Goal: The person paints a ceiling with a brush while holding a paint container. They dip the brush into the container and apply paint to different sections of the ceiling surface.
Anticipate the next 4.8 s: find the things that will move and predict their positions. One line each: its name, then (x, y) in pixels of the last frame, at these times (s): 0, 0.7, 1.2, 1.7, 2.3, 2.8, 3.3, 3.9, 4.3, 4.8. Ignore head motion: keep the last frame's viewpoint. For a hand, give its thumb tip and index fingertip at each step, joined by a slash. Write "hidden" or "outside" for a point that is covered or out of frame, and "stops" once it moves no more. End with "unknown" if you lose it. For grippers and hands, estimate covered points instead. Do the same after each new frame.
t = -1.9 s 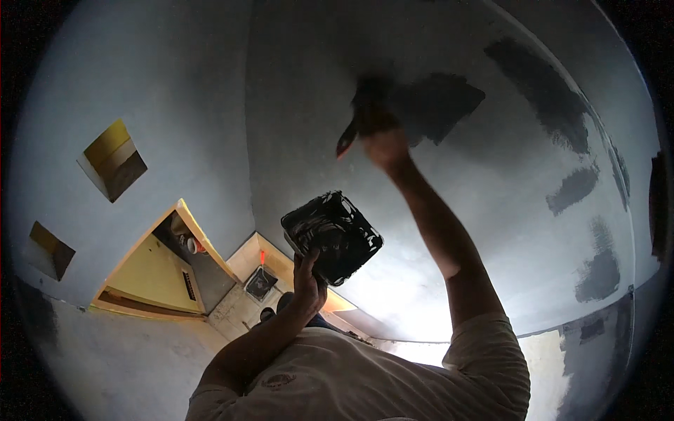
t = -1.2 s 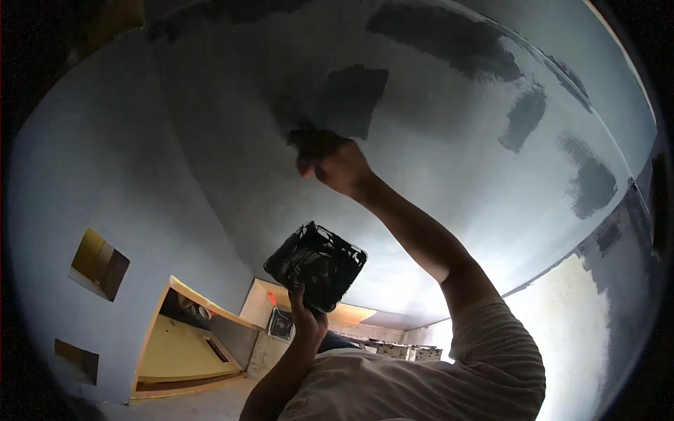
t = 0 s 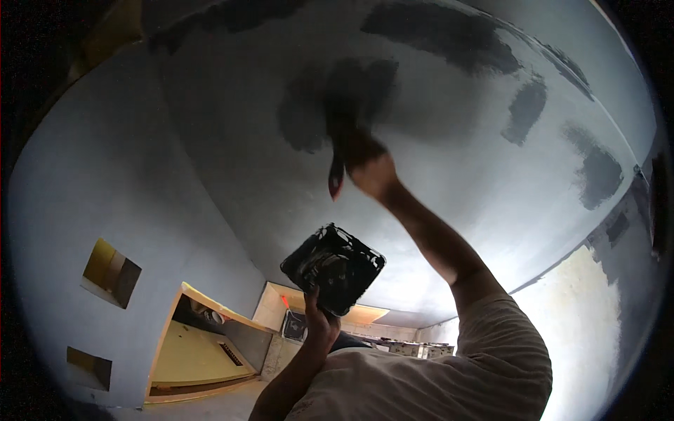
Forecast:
square black paint tray: (333, 268) (336, 267) (334, 268) (328, 271) (329, 278) (327, 277) (327, 276) (330, 282) stops
paintbrush with red-tipped handle: (339, 145) (293, 171) (297, 137) (302, 124) (245, 134) (247, 116) (234, 112) (241, 51) (245, 49) (237, 42)
left hand: (314, 286)/(321, 273) (322, 284)/(319, 271) (319, 284)/(320, 271) (313, 291)/(315, 276) (317, 305)/(318, 287) (315, 300)/(316, 285) (314, 300)/(316, 282) (320, 312)/(319, 288) (323, 321)/(323, 297) (319, 316)/(321, 294)
right hand: (346, 153)/(337, 135) (299, 170)/(286, 163) (294, 145)/(286, 137) (295, 133)/(303, 135) (252, 142)/(242, 131) (255, 129)/(241, 118) (244, 119)/(235, 113) (238, 57)/(226, 52) (258, 50)/(239, 48) (248, 47)/(224, 51)

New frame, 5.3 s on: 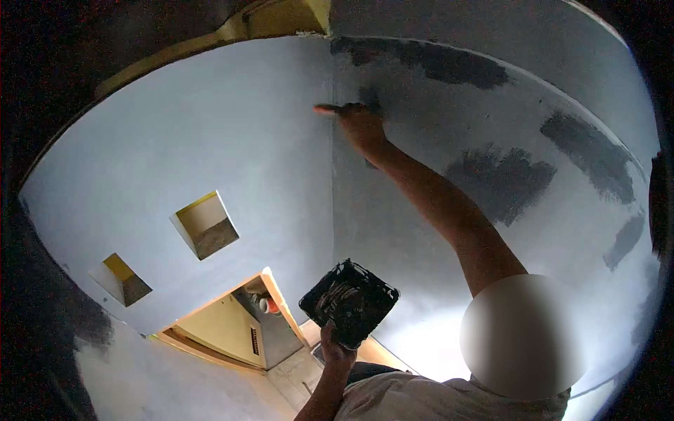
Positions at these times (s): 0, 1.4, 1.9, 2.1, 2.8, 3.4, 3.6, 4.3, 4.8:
square black paint tray: (350, 303) (349, 304) (322, 318) (321, 322) (304, 328) (287, 324) (285, 325) (281, 324) (287, 324)
paintbrush with red-tipped handle: (342, 111) (340, 142) (379, 225) (371, 268) (361, 306) (311, 325) (311, 317) (313, 303) (296, 324)
left hand: (331, 325)/(340, 312) (361, 335)/(337, 317) (325, 339)/(315, 328) (315, 344)/(314, 332) (291, 357)/(303, 340) (300, 358)/(292, 342) (288, 356)/(287, 339) (283, 355)/(281, 340) (284, 358)/(285, 344)
right hand: (341, 113)/(324, 108) (338, 151)/(340, 147) (385, 221)/(379, 225) (381, 263)/(374, 264) (349, 316)/(342, 305) (304, 327)/(299, 319) (299, 333)/(294, 322) (302, 315)/(299, 309) (297, 329)/(292, 321)

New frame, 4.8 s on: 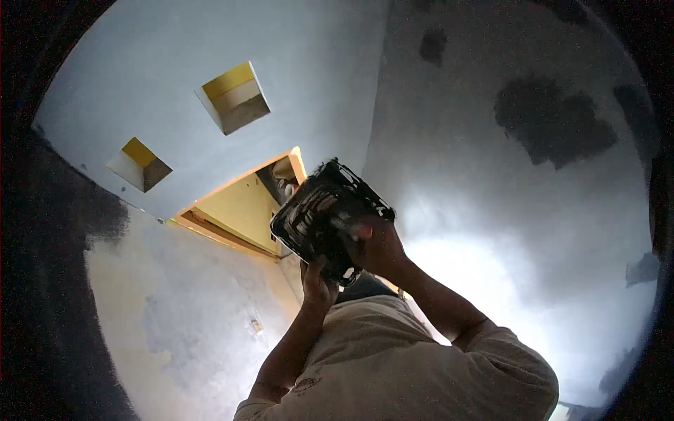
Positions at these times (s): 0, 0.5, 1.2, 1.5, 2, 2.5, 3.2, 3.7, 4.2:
square black paint tray: (331, 219) (350, 197) (350, 190) (346, 193) (338, 198) (336, 199) (353, 170) (362, 172) (363, 175)
paintbrush with red-tipped handle: (350, 224) (405, 203) (392, 205) (383, 198) (385, 171) (387, 174) (423, 193) (440, 186) (449, 190)
left hand: (322, 258)/(322, 240) (329, 234)/(333, 214) (334, 229)/(338, 210) (334, 227)/(336, 209) (335, 225)/(328, 208) (326, 222)/(334, 210) (326, 183)/(337, 172) (356, 194)/(354, 179) (362, 203)/(356, 189)
right hand: (349, 230)/(347, 220) (390, 216)/(395, 207) (380, 214)/(378, 201) (369, 204)/(369, 194) (386, 174)/(383, 172) (385, 179)/(385, 171) (413, 199)/(405, 193) (440, 186)/(439, 180) (456, 193)/(448, 188)

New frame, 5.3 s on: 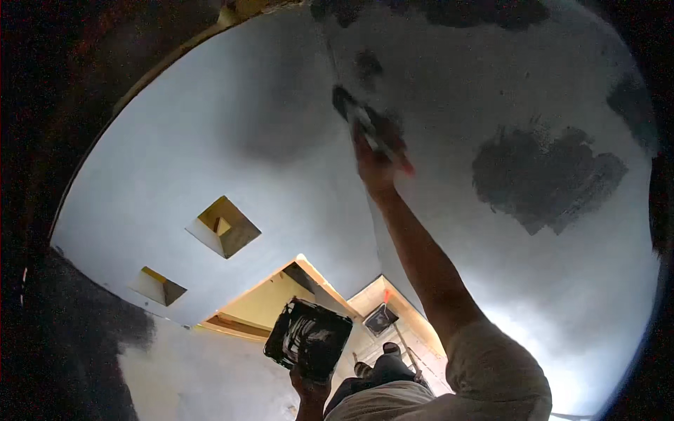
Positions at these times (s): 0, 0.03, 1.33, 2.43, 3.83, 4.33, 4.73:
square black paint tray: (309, 339) (306, 341) (276, 349) (270, 347) (258, 356) stops
paintbrush with red-tipped handle: (366, 124) (362, 110) (340, 104) (341, 123) (339, 117) (337, 128) (335, 90)
left hand: (302, 364)/(308, 347) (295, 367)/(304, 348) (268, 367)/(275, 349) (261, 370)/(269, 349) (248, 380)/(256, 361) stops
right hand: (359, 140)/(366, 129) (349, 119)/(358, 111) (328, 108)/(332, 104) (332, 121)/(338, 122) (333, 112)/(343, 121) (332, 117)/(337, 127) (329, 80)/(348, 95)

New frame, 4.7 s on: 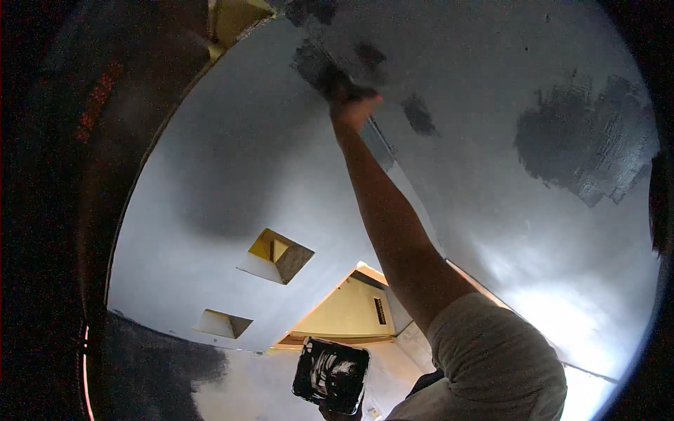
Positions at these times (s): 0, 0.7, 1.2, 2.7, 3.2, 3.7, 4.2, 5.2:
square black paint tray: (331, 375) (333, 384) (336, 383) (325, 383) (322, 393) (322, 388) (357, 362) (432, 322)
paintbrush with red-tipped handle: (348, 89) (333, 104) (390, 171) (337, 97) (410, 206) (392, 182) (456, 266) (538, 280)
left hand: (322, 395)/(329, 374) (354, 403)/(338, 389) (328, 408)/(331, 388) (350, 402)/(323, 393) (358, 395)/(328, 393) (358, 397)/(331, 394) (338, 391)/(355, 372) (406, 344)/(421, 327)
right hand: (337, 82)/(364, 90) (310, 107)/(323, 107) (382, 164)/(384, 172) (338, 112)/(342, 98) (407, 210)/(409, 209) (384, 185)/(386, 187) (455, 265)/(450, 262) (540, 280)/(529, 273)

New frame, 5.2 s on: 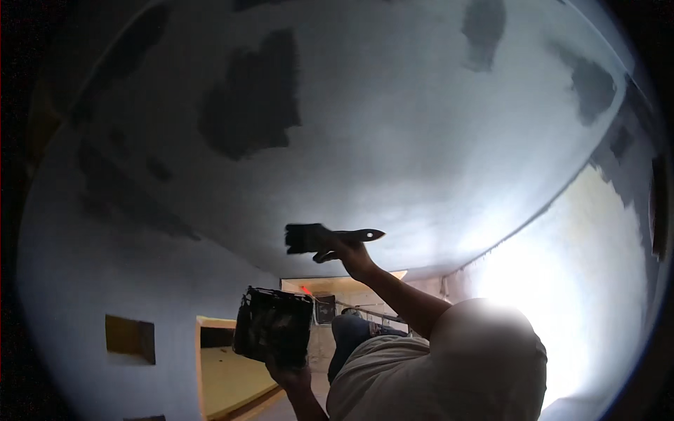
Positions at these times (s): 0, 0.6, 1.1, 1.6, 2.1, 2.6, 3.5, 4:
square black paint tray: (274, 326) (321, 289) (330, 288) (329, 284) (334, 282) (335, 282) (334, 289) (358, 290)
paintbrush with red-tipped handle: (331, 238) (358, 238) (363, 243) (373, 255) (400, 235) (383, 258) (365, 246) (413, 247)
left hand: (267, 356)/(269, 336) (291, 305)/(303, 297) (304, 305)/(316, 300) (308, 308)/(318, 301) (328, 309)/(332, 295) (335, 317)/(337, 295) (305, 305)/(315, 281) (345, 289)/(352, 267)
right hand: (330, 237)/(320, 238) (348, 249)/(339, 238) (362, 250)/(352, 242) (364, 265)/(357, 257) (391, 251)/(383, 243) (382, 271)/(370, 261) (342, 265)/(352, 260) (396, 267)/(399, 259)

